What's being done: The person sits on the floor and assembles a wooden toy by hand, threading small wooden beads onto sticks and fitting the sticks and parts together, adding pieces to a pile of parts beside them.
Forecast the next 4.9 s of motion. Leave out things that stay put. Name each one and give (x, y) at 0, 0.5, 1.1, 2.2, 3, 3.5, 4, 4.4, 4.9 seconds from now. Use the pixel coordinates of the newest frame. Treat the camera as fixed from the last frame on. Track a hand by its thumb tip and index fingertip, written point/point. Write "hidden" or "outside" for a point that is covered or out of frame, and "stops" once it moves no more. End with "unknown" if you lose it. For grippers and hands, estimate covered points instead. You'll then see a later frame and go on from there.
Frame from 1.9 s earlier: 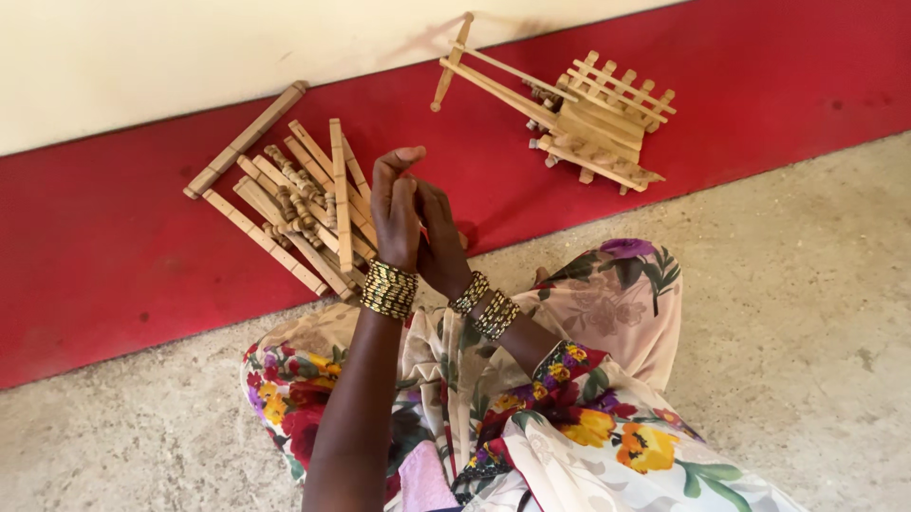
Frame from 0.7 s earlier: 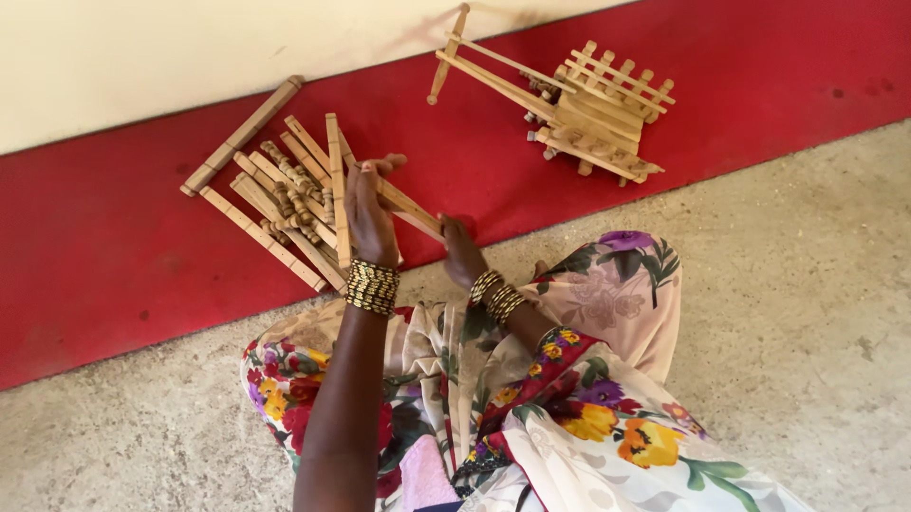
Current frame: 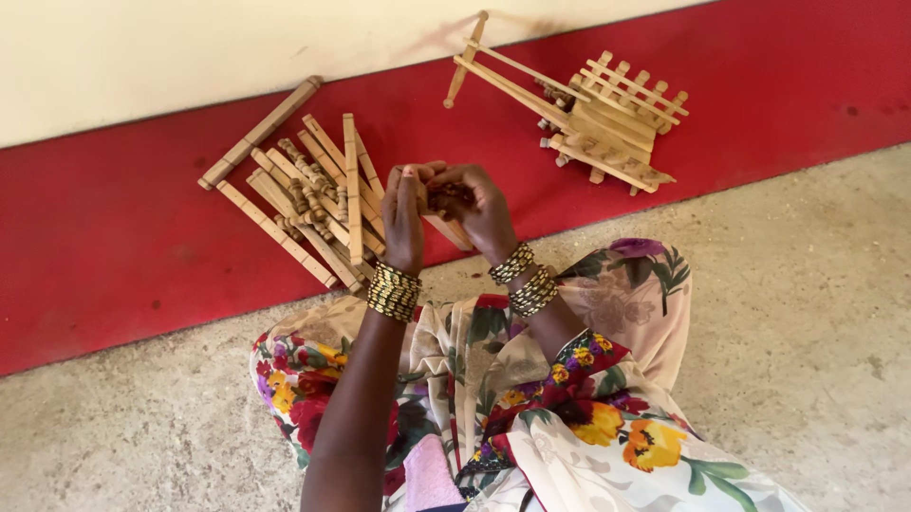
flat grooved wooden stick: (440, 218) (436, 218) (443, 219) (422, 205) (421, 204) (424, 201) (427, 208) (430, 214) (434, 221)
small orange-brown polishing rag: (450, 196) (446, 201) (452, 202) (446, 209) (442, 201) (446, 205) (458, 215) (442, 196) (453, 223)
left hand: (406, 171)/(431, 176) (404, 172)/(429, 171) (410, 171)/(438, 168) (393, 165)/(419, 171) (398, 179)/(417, 177) (395, 170)/(393, 161) (397, 175)/(393, 163) (403, 176)/(396, 160) (414, 177)/(407, 164)
right hand: (442, 196)/(440, 182) (437, 197)/(432, 182) (452, 202)/(442, 187) (441, 206)/(443, 194) (439, 204)/(437, 192) (441, 210)/(442, 197) (447, 212)/(440, 202) (442, 200)/(438, 187) (449, 210)/(439, 204)

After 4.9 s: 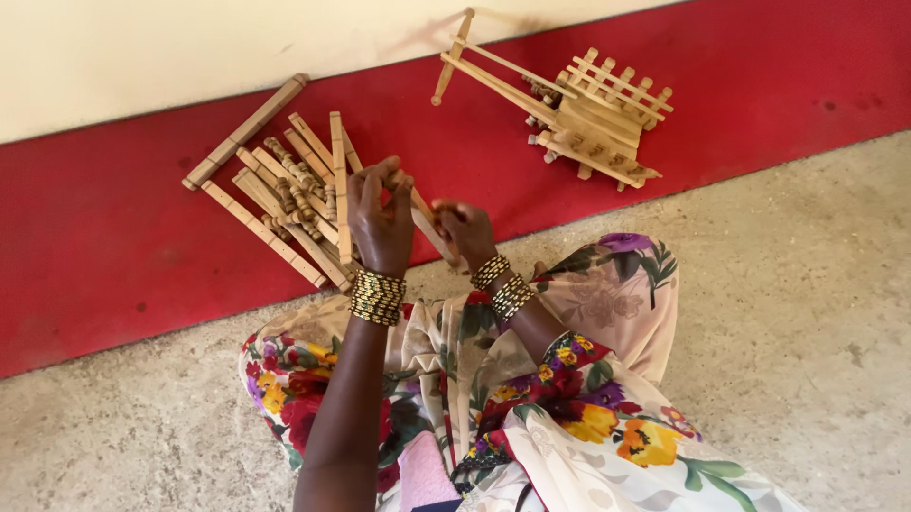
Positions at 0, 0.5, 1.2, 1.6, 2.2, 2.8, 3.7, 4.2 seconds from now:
small orange-brown polishing rag: (443, 220) (460, 230) (469, 240) (472, 242) (459, 236) (435, 215) (439, 218) (438, 193)
left hand: (403, 175)/(395, 162) (391, 189)/(381, 179) (385, 187)/(366, 186) (391, 194)/(384, 177) (391, 197)/(383, 177) (405, 196)/(387, 171) (408, 196)/(400, 177) (418, 193)/(409, 165)
right hand: (438, 207)/(428, 202) (454, 217)/(447, 211) (455, 226)/(452, 214) (464, 225)/(460, 223) (452, 230)/(444, 222) (429, 209)/(425, 193) (434, 200)/(429, 202) (434, 195)/(429, 189)

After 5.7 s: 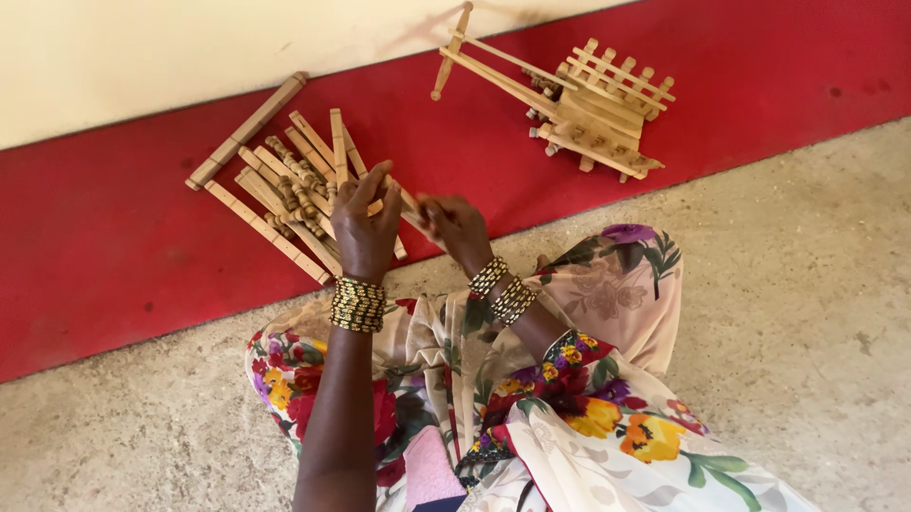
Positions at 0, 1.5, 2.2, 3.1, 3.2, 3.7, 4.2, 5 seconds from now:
small orange-brown polishing rag: (430, 213) (467, 228) (428, 194) (454, 213) (459, 216) (436, 194) (455, 216) (453, 211)
left hand: (390, 185)/(381, 165) (399, 186)/(392, 168) (390, 173)/(388, 153) (396, 189)/(388, 160) (404, 191)/(397, 161) (407, 189)/(402, 165) (385, 185)/(375, 178) (391, 183)/(384, 169)
right hand: (426, 201)/(417, 201) (456, 216)/(447, 212) (429, 190)/(418, 176) (446, 204)/(439, 197) (455, 209)/(444, 200) (423, 197)/(422, 178) (445, 211)/(438, 201) (447, 214)/(438, 205)

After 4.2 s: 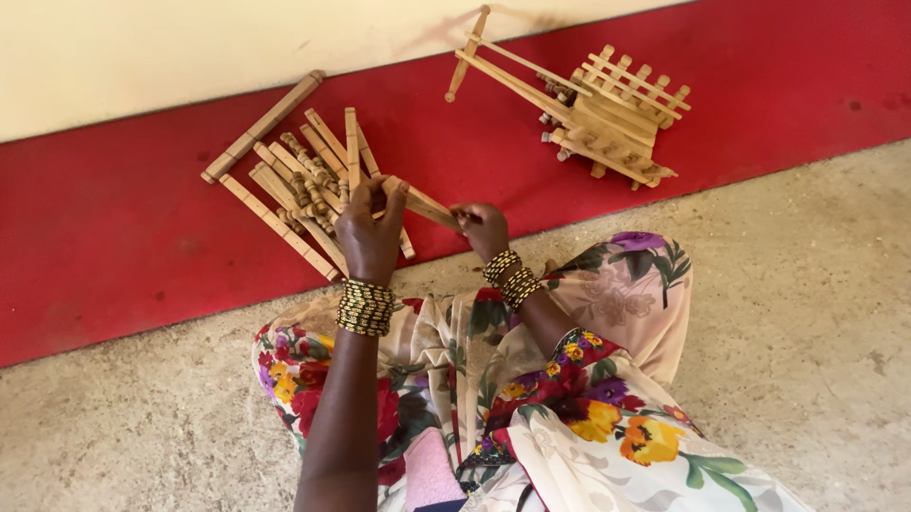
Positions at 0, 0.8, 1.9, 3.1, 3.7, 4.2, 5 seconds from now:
flat grooved wooden stick: (427, 206) (433, 211) (431, 209) (430, 213) (434, 215) (443, 217) (442, 215)
small orange-brown polishing rag: (464, 218) (463, 213) (444, 199) (476, 228) (446, 202) (473, 231) (441, 184)
left hand: (397, 185)/(387, 177) (402, 182)/(396, 169) (413, 186)/(401, 171) (386, 184)/(377, 176) (411, 186)/(404, 173) (417, 194)/(419, 170) (428, 199)/(420, 178)
right hand: (455, 212)/(448, 203) (456, 216)/(447, 206) (439, 205)/(442, 189) (465, 221)/(463, 208) (443, 198)/(443, 193) (462, 218)/(455, 217) (443, 187)/(438, 173)

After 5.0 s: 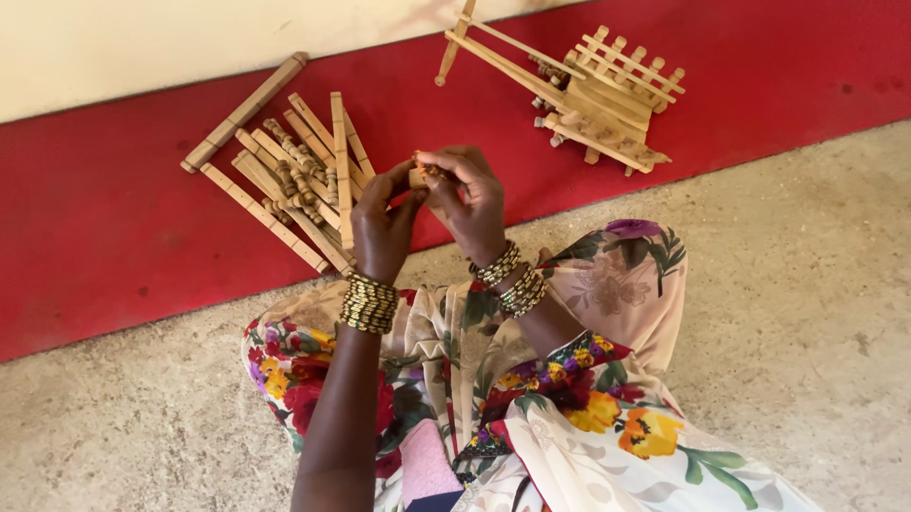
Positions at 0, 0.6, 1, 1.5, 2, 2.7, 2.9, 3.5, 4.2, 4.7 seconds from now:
flat grooved wooden stick: (434, 203) (426, 207) (429, 203) (421, 211) (420, 195) (398, 195) (402, 202) (413, 193) (420, 204) (423, 206)
small orange-brown polishing rag: (433, 172) (460, 217) (434, 185) (475, 234) (444, 194) (407, 187) (433, 200) (428, 185) (468, 219) (415, 182)
left hand: (419, 188)/(410, 166) (398, 187)/(387, 176) (413, 177)/(400, 159) (379, 180)/(371, 161) (400, 175)/(398, 165) (380, 180)/(367, 168) (367, 186)/(352, 175) (391, 182)/(386, 163) (378, 187)/(372, 168) (397, 181)/(392, 158)
right hand: (435, 175)/(429, 160) (450, 206)/(442, 201) (439, 191)/(437, 177) (463, 233)/(456, 226) (437, 196)/(430, 183) (411, 187)/(405, 170) (428, 192)/(419, 184) (426, 187)/(420, 175) (460, 210)/(454, 206) (424, 183)/(418, 167)

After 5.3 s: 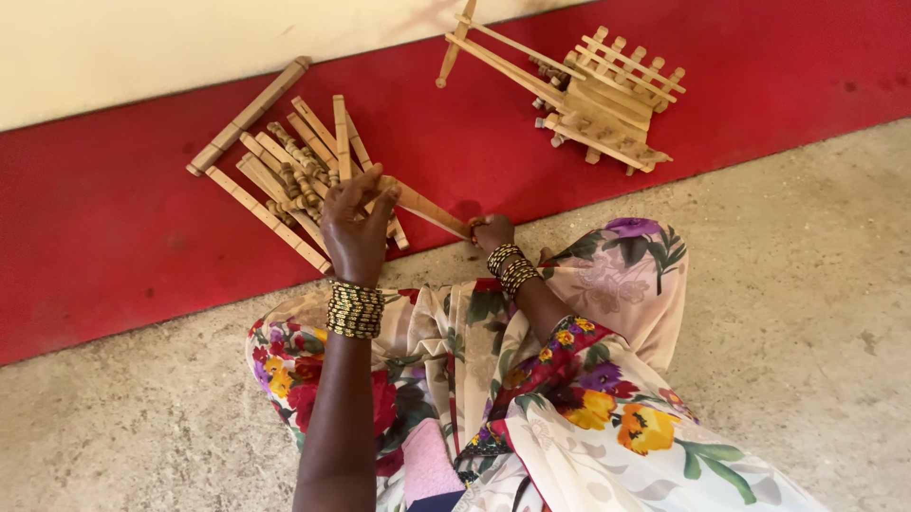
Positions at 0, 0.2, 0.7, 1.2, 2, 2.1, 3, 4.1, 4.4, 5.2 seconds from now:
flat grooved wooden stick: (428, 210) (423, 211) (420, 209) (403, 188) (373, 151) (341, 137) (418, 159) (442, 185) (446, 186) (449, 176)
small orange-brown polishing rag: (475, 226) (454, 211) (448, 210) (425, 183) (428, 176) (426, 179) (427, 231) (435, 192) (450, 164) (445, 158)
left hand: (391, 188)/(378, 171) (386, 187)/(384, 163) (391, 191)/(381, 171) (430, 191)/(422, 173) (381, 162)/(379, 151) (343, 145)/(344, 130) (410, 193)/(436, 210) (446, 233)/(451, 223) (448, 248)/(445, 217) (448, 256)/(433, 219)
right hand: (470, 223)/(464, 222) (444, 207)/(443, 199) (440, 207)/(432, 197) (440, 182)/(431, 168) (437, 193)/(435, 162) (437, 194)/(434, 160) (442, 229)/(430, 216) (442, 198)/(440, 191) (462, 164)/(454, 154) (447, 179)/(437, 168)

